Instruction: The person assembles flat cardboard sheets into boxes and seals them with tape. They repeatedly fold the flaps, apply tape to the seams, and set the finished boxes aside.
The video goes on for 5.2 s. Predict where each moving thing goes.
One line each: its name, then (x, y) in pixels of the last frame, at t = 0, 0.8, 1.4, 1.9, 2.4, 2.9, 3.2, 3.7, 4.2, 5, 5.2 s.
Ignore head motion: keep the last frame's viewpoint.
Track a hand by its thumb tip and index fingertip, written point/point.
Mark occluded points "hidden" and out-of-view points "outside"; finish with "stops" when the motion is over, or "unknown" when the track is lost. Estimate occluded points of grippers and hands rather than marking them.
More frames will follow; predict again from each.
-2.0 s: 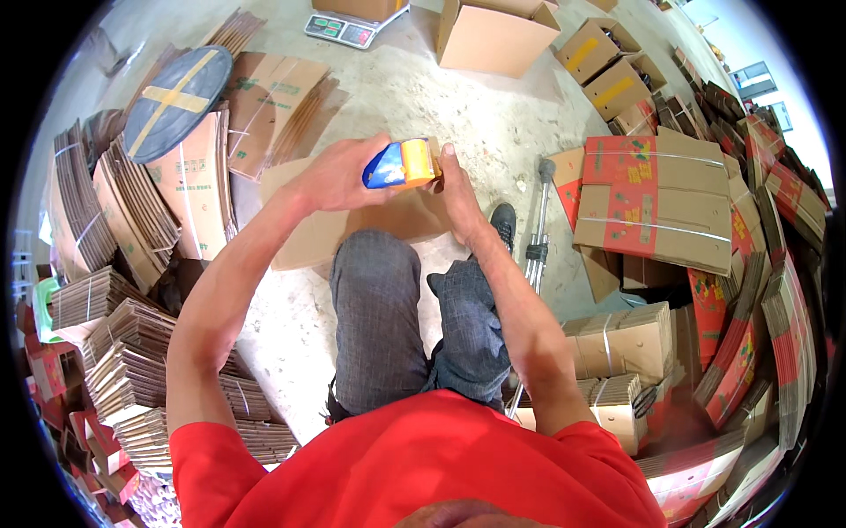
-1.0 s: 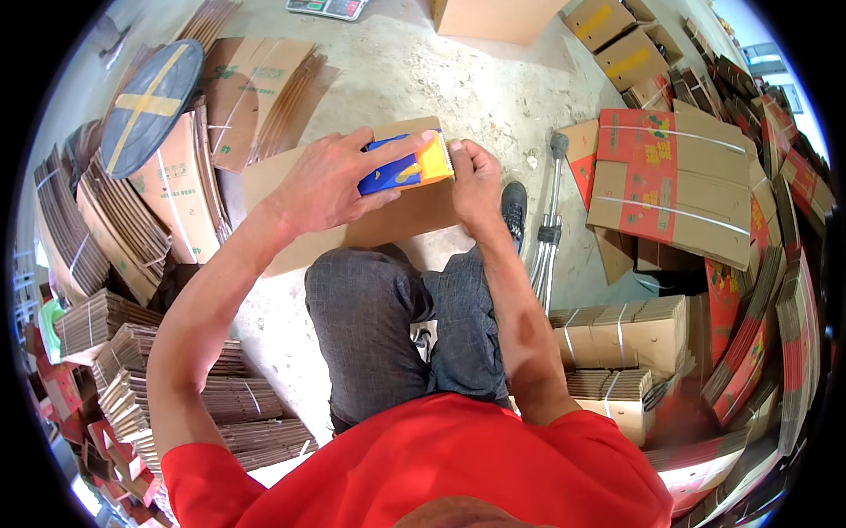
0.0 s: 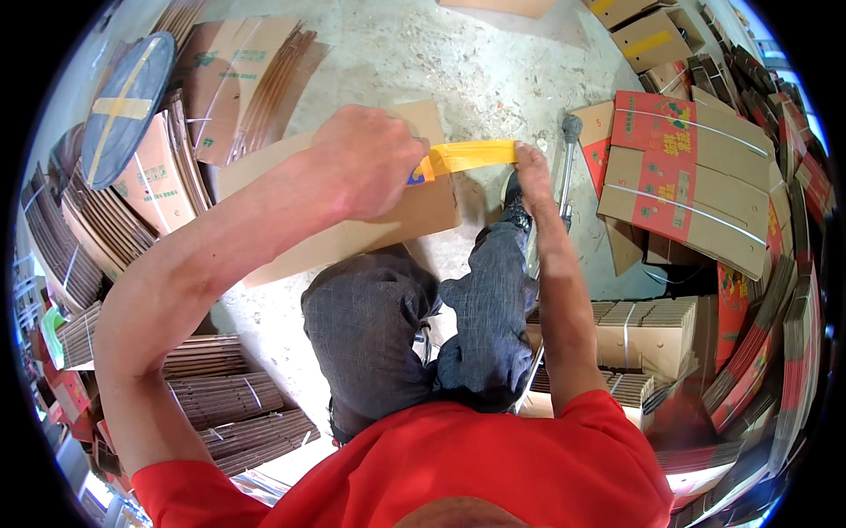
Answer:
blue and orange tape dispenser: (407, 169) (416, 154) (410, 164) (407, 152) (347, 166) (391, 194) (272, 214) (196, 247) (201, 290) (188, 286) (153, 304)
brown cardboard box with plain flaps: (341, 205) (341, 205) (345, 201) (342, 193) (332, 197) (332, 204) (340, 189) (329, 190) (340, 179) (335, 199) (337, 199)
left hand: (389, 165)/(398, 159) (393, 184)/(419, 145) (384, 195)/(417, 152) (381, 186)/(414, 153) (407, 170)/(410, 162) (388, 164)/(391, 157) (276, 199)/(288, 186) (208, 231)/(231, 200) (226, 245)/(241, 221) (209, 251)/(229, 210) (173, 275)/(187, 224)
right hand: (516, 142)/(505, 150) (443, 147)/(439, 154) (431, 139)/(420, 140) (440, 136)/(422, 133) (441, 149)/(429, 155) (436, 135)/(438, 150) (438, 132)/(438, 144) (446, 125)/(441, 140) (454, 104)/(449, 116) (298, 175)/(290, 148) (307, 162)/(301, 144)

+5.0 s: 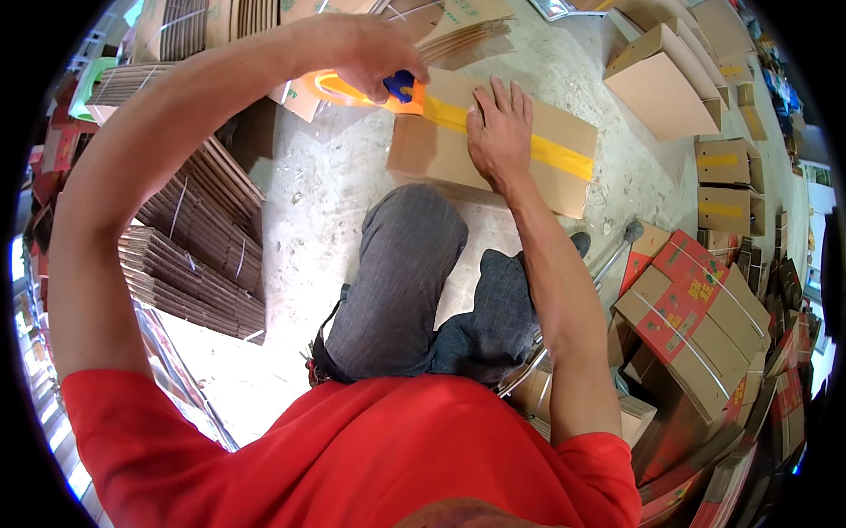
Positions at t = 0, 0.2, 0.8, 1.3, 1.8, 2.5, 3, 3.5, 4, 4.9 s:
blue and orange tape dispenser: (373, 90) (347, 65) (330, 104) (361, 125) (390, 143) (361, 186) (342, 196) stops
brown cardboard box with plain flaps: (492, 145) (497, 146) (489, 142) (478, 141) (465, 144) (463, 145) (469, 147) (474, 149) (477, 139) (490, 158)
left hand: (382, 92)/(423, 82) (350, 75)/(397, 57) (313, 117)/(362, 83) (349, 133)/(391, 105) (380, 152)/(410, 129) (377, 182)/(384, 170) (419, 78)/(426, 69) (405, 131)/(406, 127) (529, 120)/(536, 92) (422, 101)/(433, 92)
right hand: (477, 108)/(481, 89) (492, 106)/(491, 93) (507, 114)/(511, 92) (515, 117)/(526, 95) (522, 117)/(536, 95) (518, 114)/(534, 93) unknown

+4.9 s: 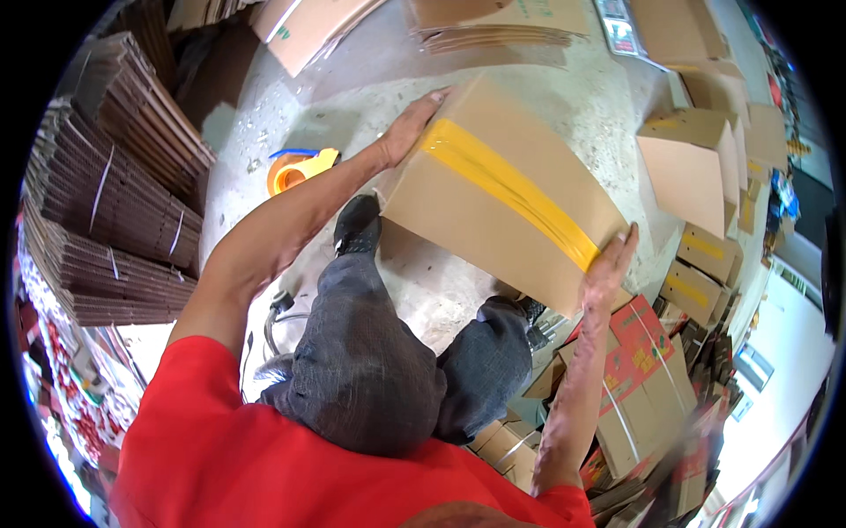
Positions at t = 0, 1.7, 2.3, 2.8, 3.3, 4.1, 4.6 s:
cardboard box with green-lettered flaps: hidden hidden (106, 289) (90, 289) (100, 278) (98, 309) hidden
right hand: (621, 235)/(632, 224) (543, 360)/(537, 344) (529, 314)/(525, 297) (520, 287)/(516, 273) (528, 294)/(525, 278) (526, 259)/(521, 254) (532, 258)/(539, 244)

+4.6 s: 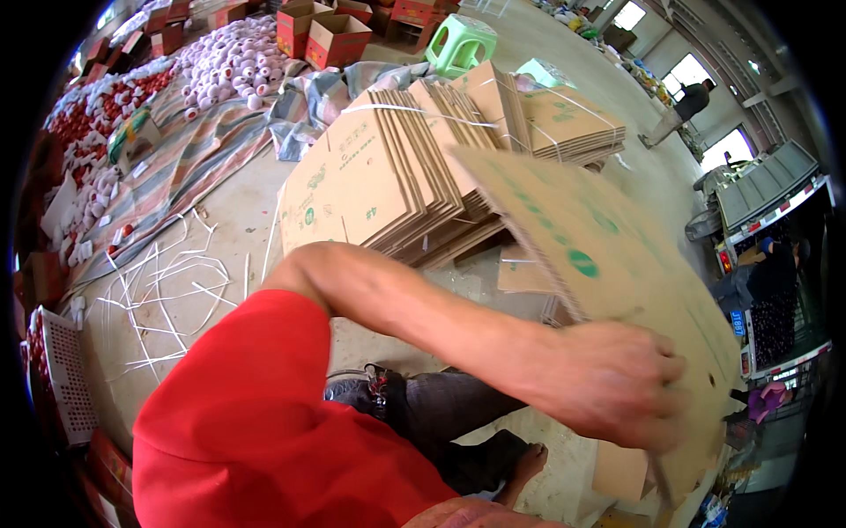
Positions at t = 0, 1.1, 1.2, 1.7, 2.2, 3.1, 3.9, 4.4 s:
cardboard box with green-lettered flaps: (615, 284) (528, 446) (527, 445) (515, 441) (541, 455) (554, 429) (544, 425) (547, 431)
left hand: (632, 429)/(667, 410) (555, 439)/(554, 435) (554, 435)/(552, 429) (547, 434)/(538, 428) (570, 423)/(570, 411) (575, 372)/(588, 344) (574, 367)/(591, 362) (558, 407)/(578, 395)
right hand: (538, 444)/(539, 443) (582, 485)/(568, 500) (581, 487)/(567, 500) (569, 496)/(560, 505) (544, 500)/(550, 519) (548, 488)/(546, 492) (560, 481)/(556, 484) (547, 457)/(567, 469)

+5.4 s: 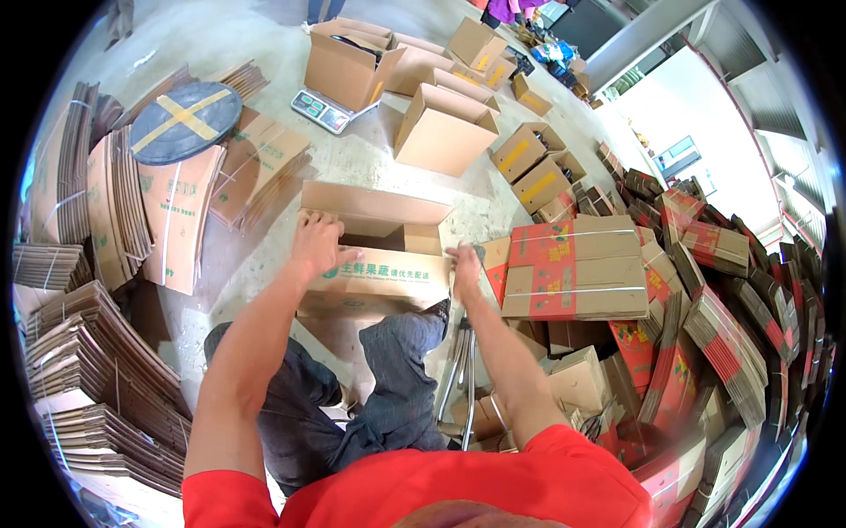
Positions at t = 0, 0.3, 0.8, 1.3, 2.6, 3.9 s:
cardboard box with green-lettered flaps: (374, 251) (364, 252) (359, 248) (357, 260) (346, 255) (349, 248)
left hand: (355, 257)/(335, 237) (340, 248)/(325, 218) (311, 251)/(304, 227) (299, 264)/(293, 247) (291, 264)/(279, 241) (283, 260)/(270, 239)
right hand: (450, 244)/(446, 244) (419, 268)/(421, 264) (417, 263)/(419, 258) (408, 274)/(410, 272) (417, 264)/(413, 267) (433, 267)/(445, 260)

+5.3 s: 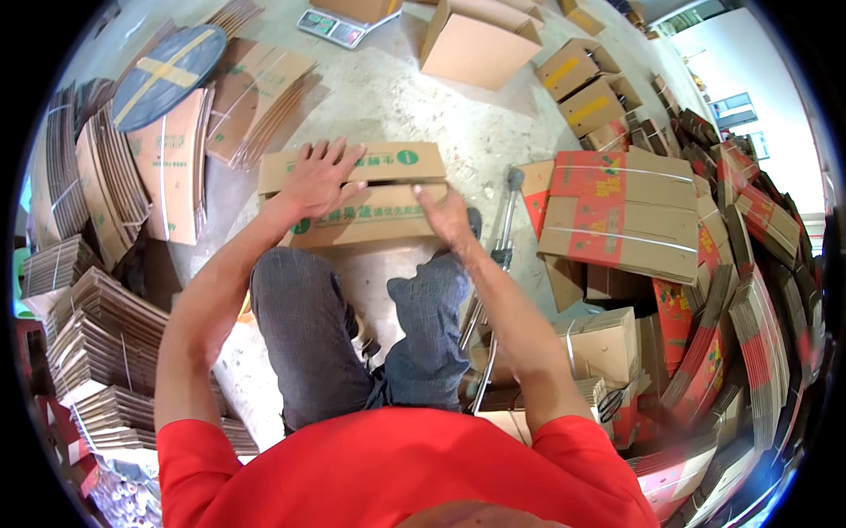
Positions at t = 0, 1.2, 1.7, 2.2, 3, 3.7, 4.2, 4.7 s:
blue and orange tape dispenser: (246, 308) (246, 308) (246, 308) (246, 308) (246, 308) (236, 293) (231, 301) (198, 316)
cardboard box with green-lettered flaps: (354, 195) (352, 193) (352, 193) (354, 201) (365, 186) (363, 193) (336, 215) (318, 205)
left hand: (355, 181)/(356, 147) (362, 197)/(361, 151) (328, 186)/(328, 149) (280, 185)/(267, 153) (265, 235)/(259, 225) (253, 290)/(234, 283) (242, 306)/(237, 306) (199, 319)/(190, 301)
right hand: (415, 188)/(429, 181) (434, 174)/(422, 180) (428, 169)/(417, 177) (432, 174)/(421, 176) (453, 178)/(436, 184) (449, 165)/(434, 175) (433, 181)/(428, 183) (396, 175)/(392, 174)

